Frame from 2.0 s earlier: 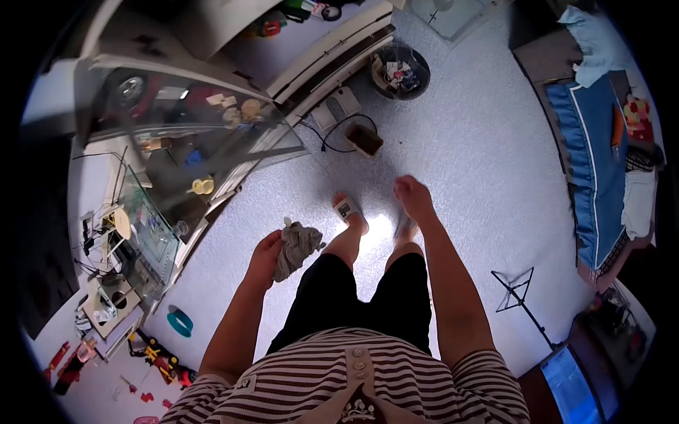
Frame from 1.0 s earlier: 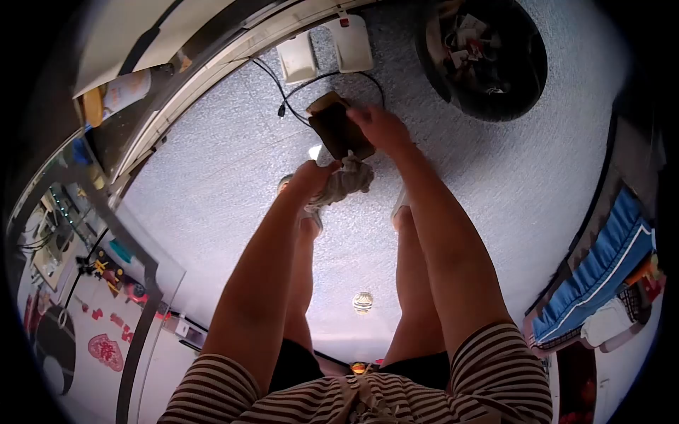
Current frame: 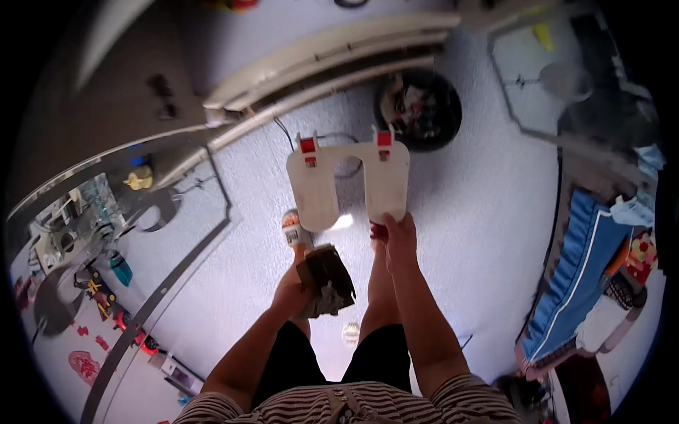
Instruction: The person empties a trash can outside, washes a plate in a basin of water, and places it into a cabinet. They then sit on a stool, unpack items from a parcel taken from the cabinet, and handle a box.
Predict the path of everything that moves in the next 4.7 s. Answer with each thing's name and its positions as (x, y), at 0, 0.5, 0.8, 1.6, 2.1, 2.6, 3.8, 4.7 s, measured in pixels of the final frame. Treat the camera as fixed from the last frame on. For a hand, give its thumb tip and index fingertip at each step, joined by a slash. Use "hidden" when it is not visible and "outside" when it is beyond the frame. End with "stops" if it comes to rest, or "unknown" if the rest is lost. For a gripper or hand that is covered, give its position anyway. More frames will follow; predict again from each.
crumpled gray cloth: (327, 300) (318, 330) (317, 324) (300, 285) (310, 307) (302, 344) (279, 321) (217, 345)
small open cardboard box: (326, 278) (313, 307) (308, 301) (295, 249) (308, 279) (296, 319) (273, 289) (201, 312)
white U-shaped plastic holder with red clips: (349, 180) outside hidden hidden hidden hidden hidden hidden
black cable: (337, 143) (337, 143) (337, 143) (325, 156) (337, 215) hidden outside outside
left hand: (313, 287)/(310, 287) (296, 319)/(293, 316) (295, 314)/(290, 312) (286, 275)/(291, 277) (293, 295)/(295, 294) (279, 336)/(276, 330) (260, 309)/(267, 304) (195, 332)/(208, 328)
right hand: (386, 213)/(390, 209) (471, 54)/(441, 48) unknown

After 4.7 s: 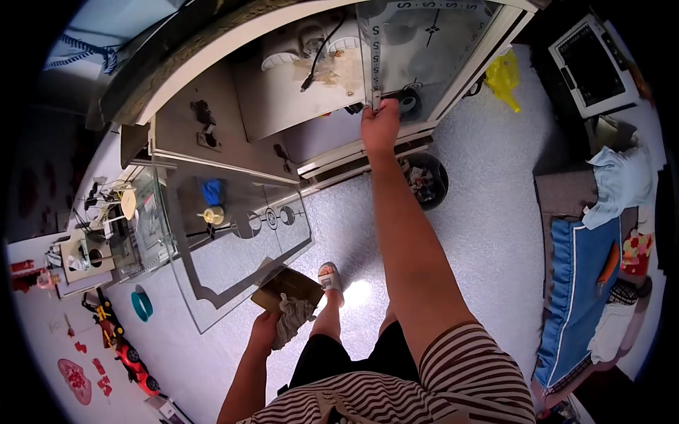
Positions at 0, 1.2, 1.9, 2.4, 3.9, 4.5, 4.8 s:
crumpled gray cloth: (291, 319) (341, 280) (365, 277) (438, 303) outside (393, 419) (357, 388)
small open cardboard box: (286, 290) (342, 246) (366, 251) (456, 273) hidden (400, 395) (345, 351)
patterned glass cabinet door: (424, 48) (414, 68) stops
round trash can with plastic liner: (423, 181) (423, 181) (426, 184) (493, 283) outside (457, 420) (424, 388)
small blue and white packet: hidden hidden (431, 195) (491, 285) outside outside (425, 396)
bunch of waste paper and wrappers: (419, 182) (419, 182) (415, 187) (475, 272) (455, 416) (443, 390) (411, 351)
left hand: (278, 306)/(285, 308) (329, 265)/(334, 266) (357, 264)/(358, 266) (444, 284)/(437, 283) outside/(441, 419) (417, 408)/(419, 395) (377, 373)/(363, 355)
right hand: (363, 104)/(380, 99) (415, 137)/(418, 128) (425, 207)/(425, 206) (478, 307)/(477, 303) outside outside/(468, 421) (433, 392)/(436, 386)

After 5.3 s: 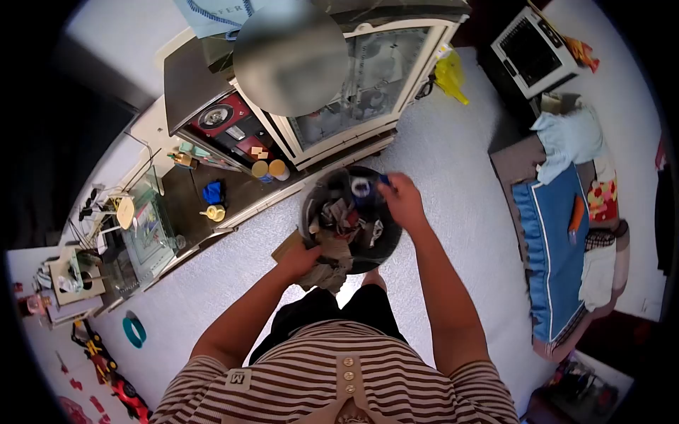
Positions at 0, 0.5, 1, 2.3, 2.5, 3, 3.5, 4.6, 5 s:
crumpled gray cloth: (324, 277) (317, 254) (328, 238) (335, 229) (328, 244) (326, 283) (388, 356) outside outside
small open cardboard box: (289, 249) (278, 239) hidden (299, 210) (297, 221) (292, 249) (398, 320) outside outside
patterned glass cabinet door: (384, 72) (371, 66) (438, 100) (445, 86) (432, 52) (397, 73) hidden hidden hidden
round trash can with plastic liner: (351, 219) (325, 192) (335, 180) (348, 172) (340, 185) (360, 224) (439, 348) outside outside
small blue and white packet: (366, 189) (346, 104) (427, 147) (365, 73) (365, 73) hidden hidden hidden hidden
bunch of waste paper and wrappers: (339, 223) (320, 196) (332, 182) (345, 174) (337, 187) (352, 226) (435, 345) outside outside
left hand: (320, 245)/(315, 242) (304, 228)/(303, 226) (316, 209)/(317, 212) (326, 202)/(324, 203) (318, 217)/(315, 215) (324, 249)/(321, 242) (412, 341)/(401, 330) outside outside
right hand: (382, 183)/(384, 176) (353, 97)/(356, 93) (437, 149)/(440, 139) (471, 91)/(473, 81) (403, 61)/(422, 59) (422, 186)/(434, 175) (443, 369)/(446, 361) outside outside

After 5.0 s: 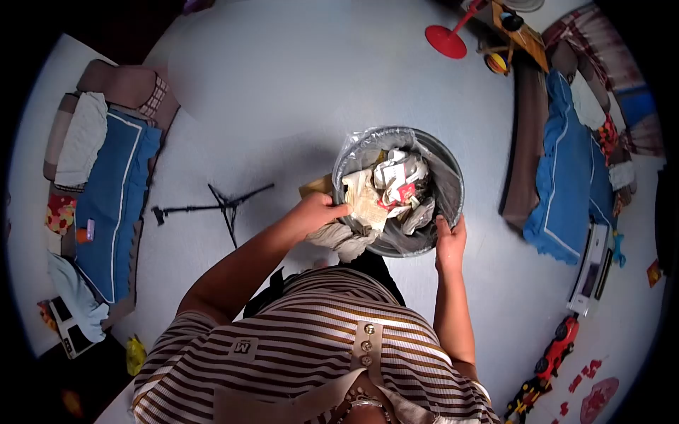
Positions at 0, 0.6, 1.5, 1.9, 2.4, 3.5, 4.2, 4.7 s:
crumpled gray cloth: (343, 240) (287, 123) (279, 17) outside outside outside outside outside
small open cardboard box: (317, 190) (275, 92) outside outside outside outside outside outside
round trash can with plastic liner: (398, 192) (340, 81) (370, 9) outside outside (410, 12) (424, 1) outside
bunch of waste paper and wrappers: (389, 192) (334, 85) (365, 11) outside outside (402, 12) (422, 3) outside
left hand: (348, 206)/(344, 214) (287, 87)/(296, 95) (277, 3)/(281, 6) outside outside outside outside outside
right hand: (439, 213)/(443, 203) (379, 96)/(383, 91) (390, 16)/(398, 16) outside outside (415, 22)/(419, 25) (431, 3)/(430, 7) outside

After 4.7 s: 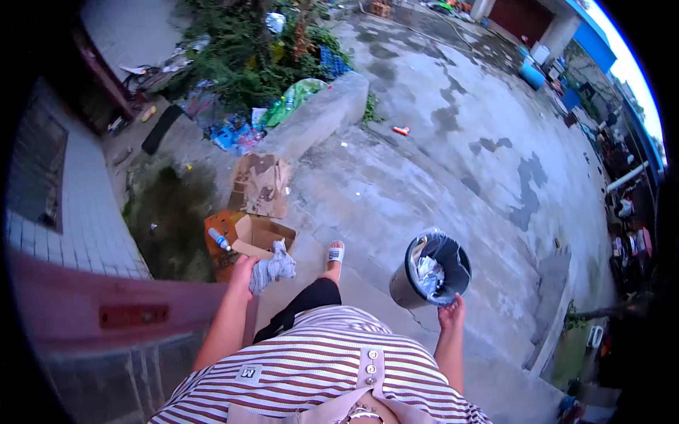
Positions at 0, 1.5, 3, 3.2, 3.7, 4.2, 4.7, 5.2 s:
crumpled gray cloth: (273, 268) (413, 80) (410, 51) (399, 44) (392, 20) (371, 12) outside outside
small open cardboard box: (262, 237) (413, 72) (407, 47) (398, 42) (390, 17) (369, 10) outside outside
round trash can with plastic liner: (434, 269) (452, 96) (437, 59) (428, 45) (420, 29) (390, 10) outside outside
bunch of waste paper and wrappers: (428, 275) (449, 118) (437, 72) (427, 57) (422, 40) (390, 20) (375, 8) (363, 2)
left hand: (258, 254)/(259, 253) (410, 74)/(410, 75) (406, 48)/(406, 49) (396, 41)/(397, 42) (389, 18)/(389, 18) (368, 11)/(368, 11) outside outside
right hand: (457, 290)/(451, 288) (462, 101)/(464, 101) (443, 61)/(444, 61) (434, 47)/(435, 47) (425, 29)/(425, 30) (395, 10)/(395, 10) outside outside

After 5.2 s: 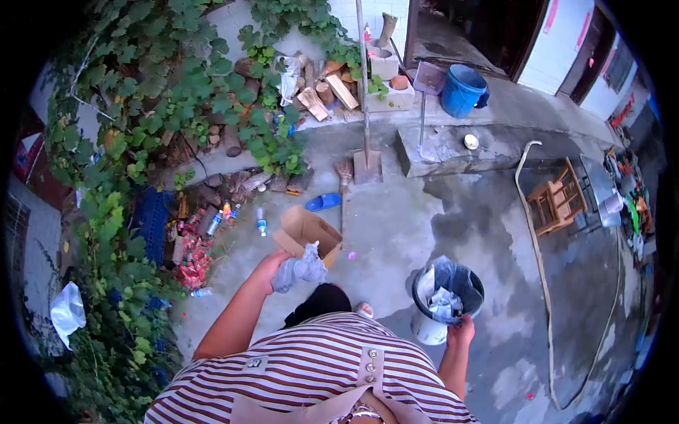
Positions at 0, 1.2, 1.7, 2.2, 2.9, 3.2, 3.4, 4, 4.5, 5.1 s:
crumpled gray cloth: (299, 269) (472, 53) (435, 77) (433, 72) (430, 75) (439, 84) (465, 105) (455, 341) outside hidden
small open cardboard box: (308, 236) (476, 52) (473, 47) hidden hidden hidden hidden hidden hidden hidden
round trash can with plastic liner: (447, 295) (497, 97) (496, 46) (481, 49) (490, 55) (501, 88) (513, 137) (389, 388) outside outside
bunch of waste paper and wrappers: (442, 301) (492, 130) (475, 98) (461, 76) (464, 79) (464, 79) hidden hidden hidden hidden
left hand: (292, 251)/(298, 246) (470, 48)/(473, 51) (431, 71)/(434, 75) (428, 68)/(431, 71) (427, 70)/(430, 73) (441, 79)/(442, 83) (471, 105)/(472, 113) (465, 348)/(454, 357) outside unknown
right hand: (464, 312)/(463, 312) (511, 103)/(512, 103) (489, 56)/(490, 54) (474, 60)/(474, 58) (498, 63)/(501, 64) (509, 100)/(510, 101) (513, 153)/(512, 156) (353, 382)/(352, 384) outside outside

